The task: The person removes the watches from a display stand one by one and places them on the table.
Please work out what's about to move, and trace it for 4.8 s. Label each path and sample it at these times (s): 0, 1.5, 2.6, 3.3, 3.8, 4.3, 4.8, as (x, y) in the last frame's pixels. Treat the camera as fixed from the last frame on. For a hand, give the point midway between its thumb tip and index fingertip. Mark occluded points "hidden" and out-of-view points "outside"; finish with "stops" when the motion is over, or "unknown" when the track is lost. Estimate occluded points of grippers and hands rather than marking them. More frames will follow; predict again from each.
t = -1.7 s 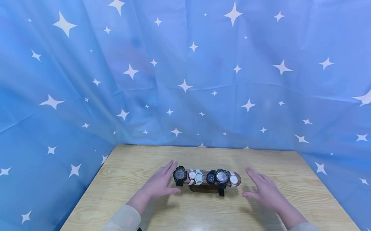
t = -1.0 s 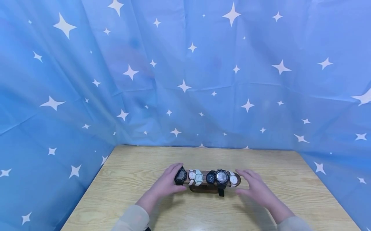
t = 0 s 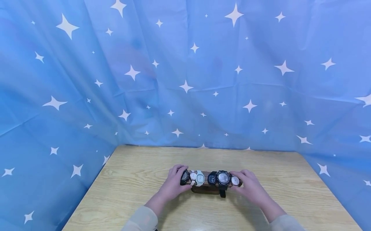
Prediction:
white-faced watch with beige strap: (235, 181) (244, 184) (244, 207) (242, 213) stops
right hand: (236, 181) (246, 185) (250, 208) (252, 217) (252, 209) (247, 194) (243, 186)

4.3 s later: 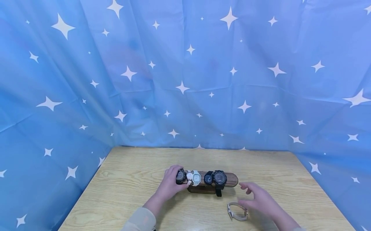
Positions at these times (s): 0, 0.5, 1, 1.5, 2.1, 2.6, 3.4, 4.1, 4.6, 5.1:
chunky black watch with long strap: (220, 179) (220, 179) (220, 179) (220, 179) (221, 179) (227, 179) (232, 179) (236, 181) (240, 185) (239, 191)
right hand: (243, 193) (238, 185) (229, 180) (224, 179) (223, 178) (231, 178) (234, 178) (238, 181) (242, 185) (243, 191)

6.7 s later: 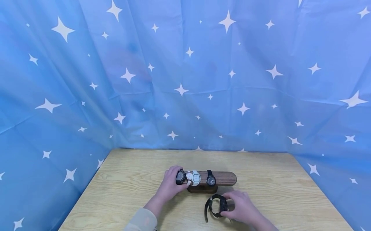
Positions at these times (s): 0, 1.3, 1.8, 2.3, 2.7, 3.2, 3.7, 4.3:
slim black watch with square face: (212, 180) (212, 180) (212, 180) (212, 180) (211, 180) (215, 179) (221, 179) (224, 180)
right hand: (225, 206) (224, 189) (220, 183) (216, 182) (215, 181) (219, 180) (226, 181) (229, 180)

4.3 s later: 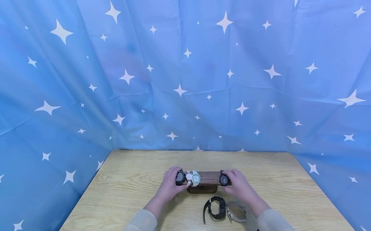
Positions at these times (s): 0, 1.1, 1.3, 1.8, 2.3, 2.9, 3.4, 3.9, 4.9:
slim black watch with square face: (224, 180) (230, 180) (233, 180) (238, 183) (241, 188) (240, 191) (231, 191) (214, 194) (198, 202)
right hand: (228, 180) (234, 180) (236, 180) (241, 183) (245, 189) (244, 192) (235, 191) (220, 194) (205, 202)

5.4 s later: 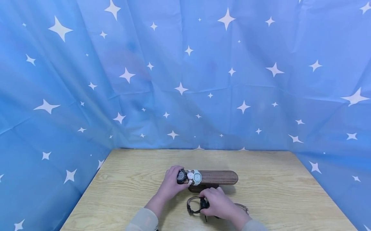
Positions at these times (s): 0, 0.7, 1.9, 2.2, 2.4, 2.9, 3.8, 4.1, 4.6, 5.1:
right hand: (205, 205) (204, 208) (210, 193) (213, 189) (214, 186) (220, 180) (223, 178) stops

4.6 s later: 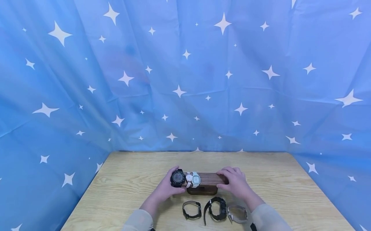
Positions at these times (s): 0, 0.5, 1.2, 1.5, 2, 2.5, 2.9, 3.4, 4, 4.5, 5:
round black digital watch: (177, 178) (175, 178) (170, 179) (168, 181) (166, 183) (167, 192) (168, 199) (170, 203) (173, 207) stops
left hand: (186, 178) (184, 178) (178, 179) (176, 181) (175, 184) (176, 193) (177, 200) (180, 205) (183, 207) (183, 206) (178, 193)

